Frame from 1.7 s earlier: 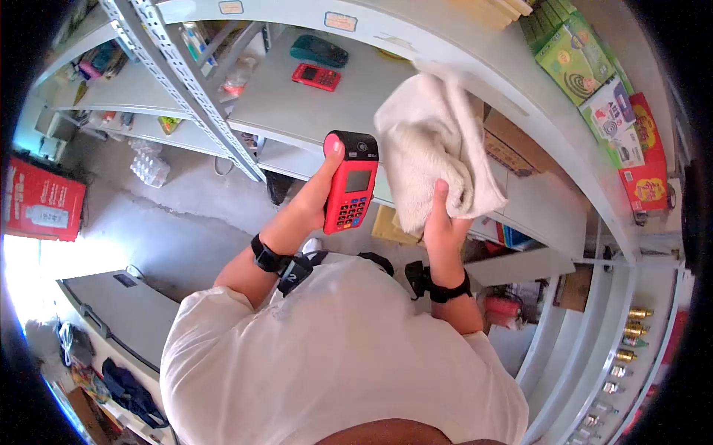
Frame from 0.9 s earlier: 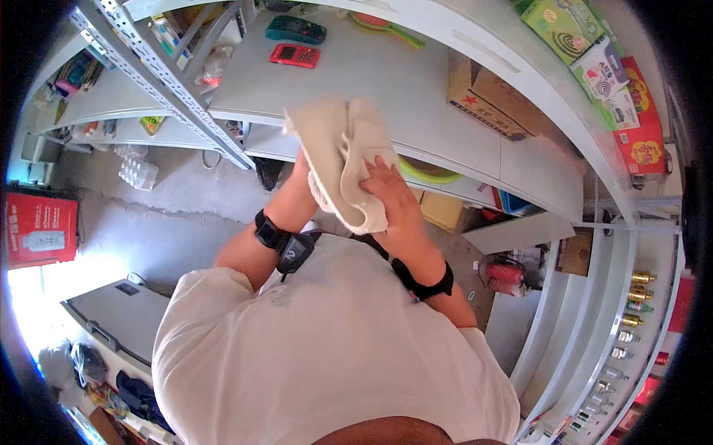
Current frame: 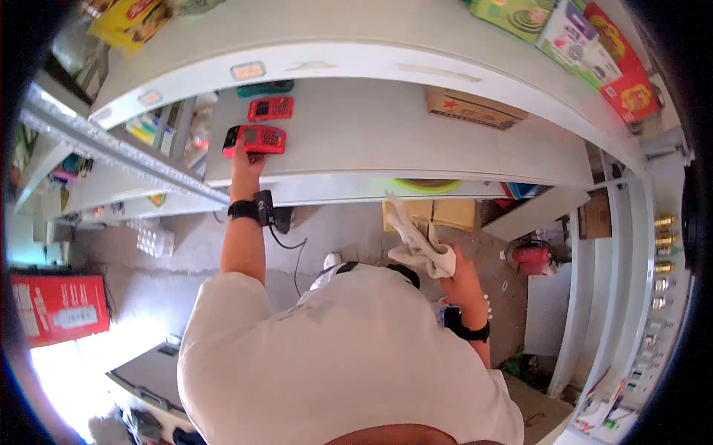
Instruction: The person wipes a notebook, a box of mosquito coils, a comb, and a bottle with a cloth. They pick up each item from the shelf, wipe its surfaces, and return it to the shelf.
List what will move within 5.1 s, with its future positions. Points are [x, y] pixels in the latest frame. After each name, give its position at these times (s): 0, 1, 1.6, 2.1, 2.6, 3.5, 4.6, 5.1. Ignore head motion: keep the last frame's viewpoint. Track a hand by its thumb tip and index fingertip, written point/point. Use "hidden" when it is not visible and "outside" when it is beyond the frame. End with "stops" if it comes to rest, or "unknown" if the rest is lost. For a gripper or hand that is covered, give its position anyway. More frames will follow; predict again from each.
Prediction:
beige cloth: [421, 245] [462, 247] [418, 210] [242, 232] [219, 242] [467, 191] [468, 277] [378, 294]
pack of tan notebooks: hidden outside outside outside outside [504, 272] [551, 267] [435, 295]
left hand: [256, 142]/[248, 132] [446, 274]/[457, 233] [411, 234]/[397, 193] [247, 260]/[228, 229] [224, 262]/[211, 238] [459, 333]/[495, 273] [465, 364]/[481, 313] [396, 372]/[398, 307]
right hand: [438, 271]/[441, 244] [472, 260]/[473, 239] [541, 244]/[552, 220] outside outside [510, 317]/[517, 284] [519, 346]/[547, 262] [401, 394]/[413, 274]

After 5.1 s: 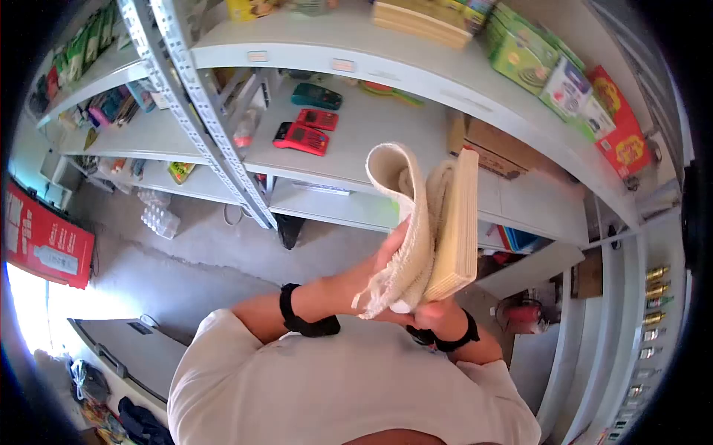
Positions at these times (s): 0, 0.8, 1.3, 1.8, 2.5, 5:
beige cloth: [410, 231] [341, 205] [354, 189] [343, 173] [337, 187] hidden
pack of tan notebooks: [457, 226] [386, 198] [406, 199] [369, 221] [433, 191] [452, 271]
left hand: [410, 324]/[427, 238] [338, 287]/[360, 231] [363, 290]/[387, 241] [349, 273]/[370, 226] [351, 229]/[361, 183] unknown
right hand: [425, 319]/[439, 217] [333, 258]/[409, 177] [347, 280]/[459, 170] [326, 278]/[420, 175] [472, 217]/[475, 197] [421, 336]/[486, 256]

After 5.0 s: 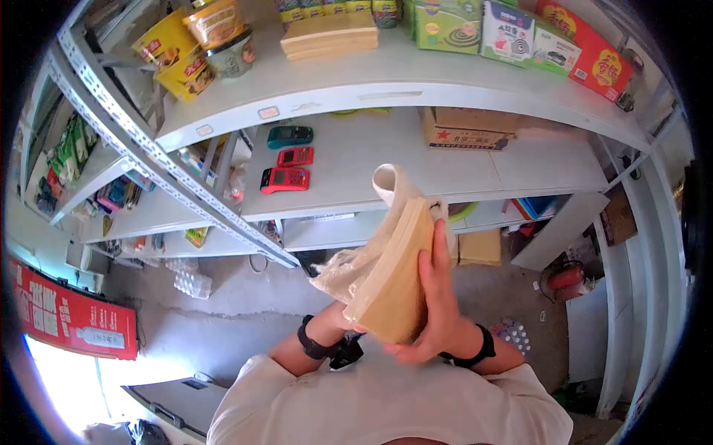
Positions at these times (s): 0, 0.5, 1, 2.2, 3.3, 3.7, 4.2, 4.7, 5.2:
beige cloth: hidden hidden [349, 239] [332, 213] [287, 261] [290, 268] [358, 254] [402, 228] [333, 210]
pack of tan notebooks: [392, 273] [360, 292] [390, 277] [410, 212] [358, 258] [358, 267] [438, 254] [489, 61] [471, 64]
right hand: [385, 342]/[420, 249] [364, 359]/[381, 268] [411, 318]/[393, 249] [446, 222]/[453, 183] [384, 262]/[396, 221] [399, 292]/[402, 248] [472, 251]/[462, 235] [529, 80]/[516, 56] [487, 86]/[477, 57]

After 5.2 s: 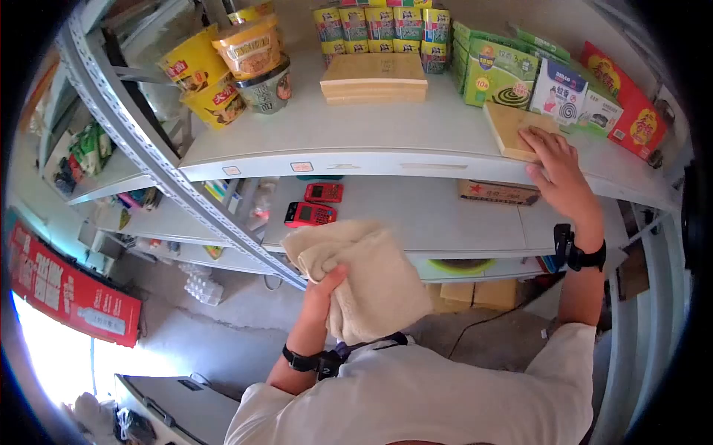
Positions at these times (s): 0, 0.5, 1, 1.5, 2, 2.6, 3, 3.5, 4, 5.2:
beige cloth: [359, 278] [269, 267] [267, 262] [395, 251] [527, 306] [450, 296] [258, 297] [222, 282] [333, 258] [495, 223]
pack of tan notebooks: [373, 69] [361, 66] [334, 92] [400, 315] [553, 312] [492, 305] [317, 289] [277, 256] [414, 260] [512, 285]
left hand: [343, 267]/[343, 247] [255, 258]/[263, 242] [254, 254]/[268, 237] [361, 266]/[421, 266] [538, 337]/[543, 303] [455, 344]/[469, 324] [295, 355]/[282, 298] [247, 316]/[242, 273] [372, 312]/[375, 270] [475, 238]/[494, 229]
right hand: [534, 165]/[528, 131] [368, 96]/[360, 64] [356, 115]/[336, 91] [418, 344]/[403, 320] [526, 353]/[573, 298] [487, 366]/[487, 278] [316, 320]/[327, 272] [272, 284]/[280, 251] [401, 297]/[440, 275] [521, 339]/[518, 329]

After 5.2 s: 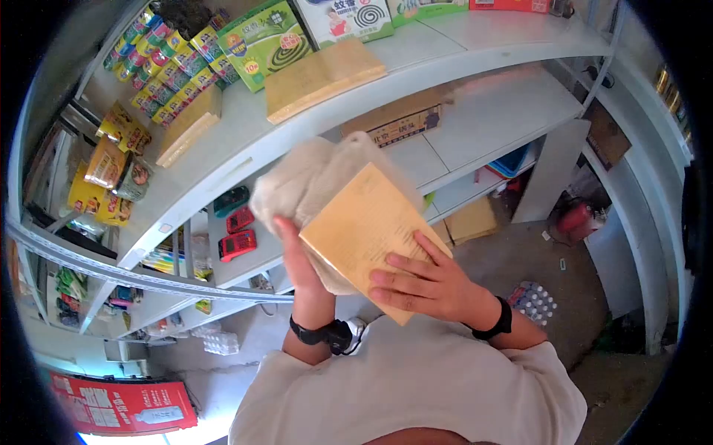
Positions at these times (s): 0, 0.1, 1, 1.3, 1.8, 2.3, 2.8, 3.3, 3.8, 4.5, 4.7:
beige cloth: [306, 189] [289, 185] [221, 263] [200, 279] [183, 300] [202, 295] [244, 245] [337, 264] [389, 272] [410, 265] [417, 244]
pack of tan notebooks: [373, 239] [356, 237] [348, 57] [315, 69] stops
pack of tan notebooks: [187, 123] [187, 123] [187, 123] [187, 123] [182, 129] [143, 195] [233, 305] [404, 277] [459, 280] [446, 276] [445, 305]
left hand: [279, 219]/[317, 193] [270, 228]/[307, 199] [190, 273]/[211, 250] [177, 285]/[193, 267] [165, 308]/[178, 291] [180, 299]/[196, 282] [220, 290]/[243, 260] [352, 319]/[358, 261] [406, 320]/[406, 294] [429, 332]/[421, 274] [436, 316]/[431, 268]
right hand: [402, 299]/[376, 293] [386, 299]/[359, 295] [331, 26]/[345, 11] [275, 61]/[273, 39] [192, 139]/[183, 123] [152, 214]/[142, 204] [265, 338]/[236, 309] [386, 330]/[395, 248] [449, 303]/[414, 270] [468, 261]/[452, 238] [469, 280]/[454, 247]

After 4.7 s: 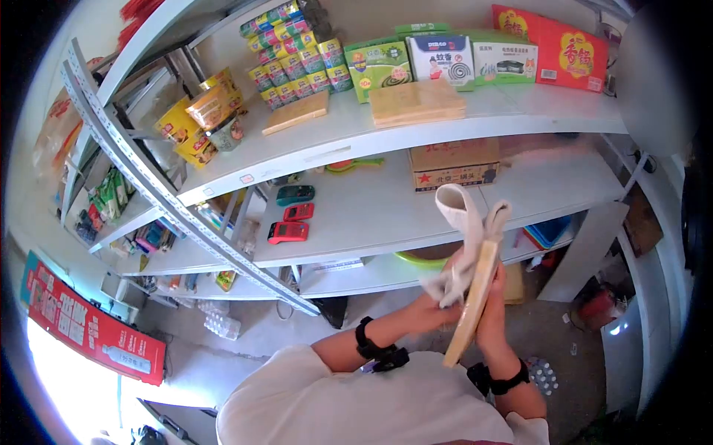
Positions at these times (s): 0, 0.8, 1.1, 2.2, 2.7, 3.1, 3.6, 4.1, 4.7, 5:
beige cloth: [461, 243] [426, 321] [444, 266] [281, 221] [237, 221] [212, 237] [206, 254] [254, 243] [385, 237] [410, 260]
pack of tan notebooks: [471, 300] [432, 284] [414, 250] [428, 79] [434, 92] [414, 90] stops
pack of tan notebooks: [296, 112] [296, 112] [296, 112] [296, 112] [296, 112] [296, 112] [283, 128] [270, 187] [421, 275] [448, 287]
left hand: [462, 309]/[467, 267] [434, 282]/[447, 276] [415, 265]/[424, 252] [272, 223]/[266, 212] [228, 224]/[227, 216] [205, 244]/[204, 235] [199, 260]/[202, 252] [232, 239]/[253, 231] [412, 289]/[414, 260] [451, 333]/[444, 291]
right hand: [496, 277]/[488, 255] [452, 250]/[455, 234] [412, 291]/[424, 244] [459, 78]/[461, 68] [454, 87]/[462, 74] [294, 135]/[283, 113] [277, 153]/[279, 122] [276, 223]/[251, 204] [445, 299]/[458, 249] [462, 311]/[483, 255]

